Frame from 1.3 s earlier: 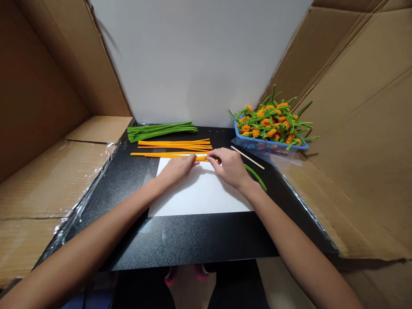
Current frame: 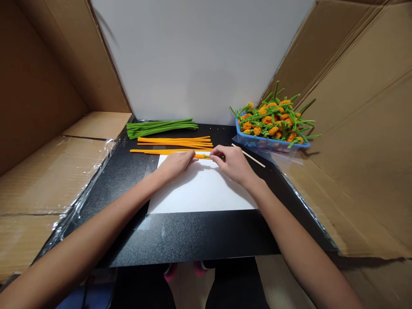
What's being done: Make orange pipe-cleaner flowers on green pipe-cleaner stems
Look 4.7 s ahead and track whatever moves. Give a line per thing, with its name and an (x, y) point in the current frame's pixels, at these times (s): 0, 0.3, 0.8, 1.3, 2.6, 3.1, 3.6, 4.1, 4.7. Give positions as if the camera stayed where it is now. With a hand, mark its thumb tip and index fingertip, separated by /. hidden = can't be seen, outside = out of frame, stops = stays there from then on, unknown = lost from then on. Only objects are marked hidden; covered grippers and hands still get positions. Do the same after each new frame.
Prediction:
coiled orange pipe cleaner: (198, 156) (199, 157) (200, 158) (200, 151) (199, 158) (200, 161) (196, 159) (199, 161) (190, 144)
green pipe-cleaner stem: hidden hidden hidden hidden (207, 158) (205, 160) (204, 162) (213, 164) (214, 169)
left hand: (197, 159)/(192, 163) (197, 160)/(193, 163) (198, 162)/(195, 164) (194, 154)/(191, 149) (191, 160)/(192, 158) (198, 164)/(194, 164) (193, 161)/(191, 162) (196, 166)/(194, 165) (202, 151)/(197, 144)
right hand: (210, 157)/(209, 159) (210, 157)/(207, 158) (208, 156)/(208, 160) (217, 152)/(216, 155) (208, 157)/(209, 160) (204, 160)/(204, 163) (208, 162)/(206, 165) (204, 163)/(202, 167) (201, 158)/(202, 163)

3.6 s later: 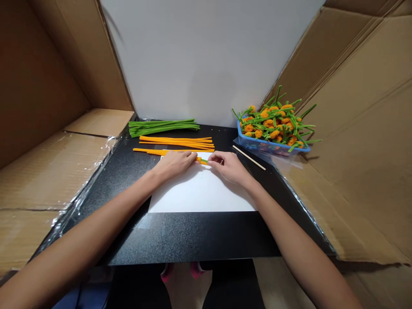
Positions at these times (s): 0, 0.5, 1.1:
coiled orange pipe cleaner: (198, 160) (201, 162) (192, 144)
green pipe-cleaner stem: (205, 162) (215, 164) (216, 170)
left hand: (195, 162)/(192, 163) (197, 166)/(195, 166) (204, 151)/(199, 145)

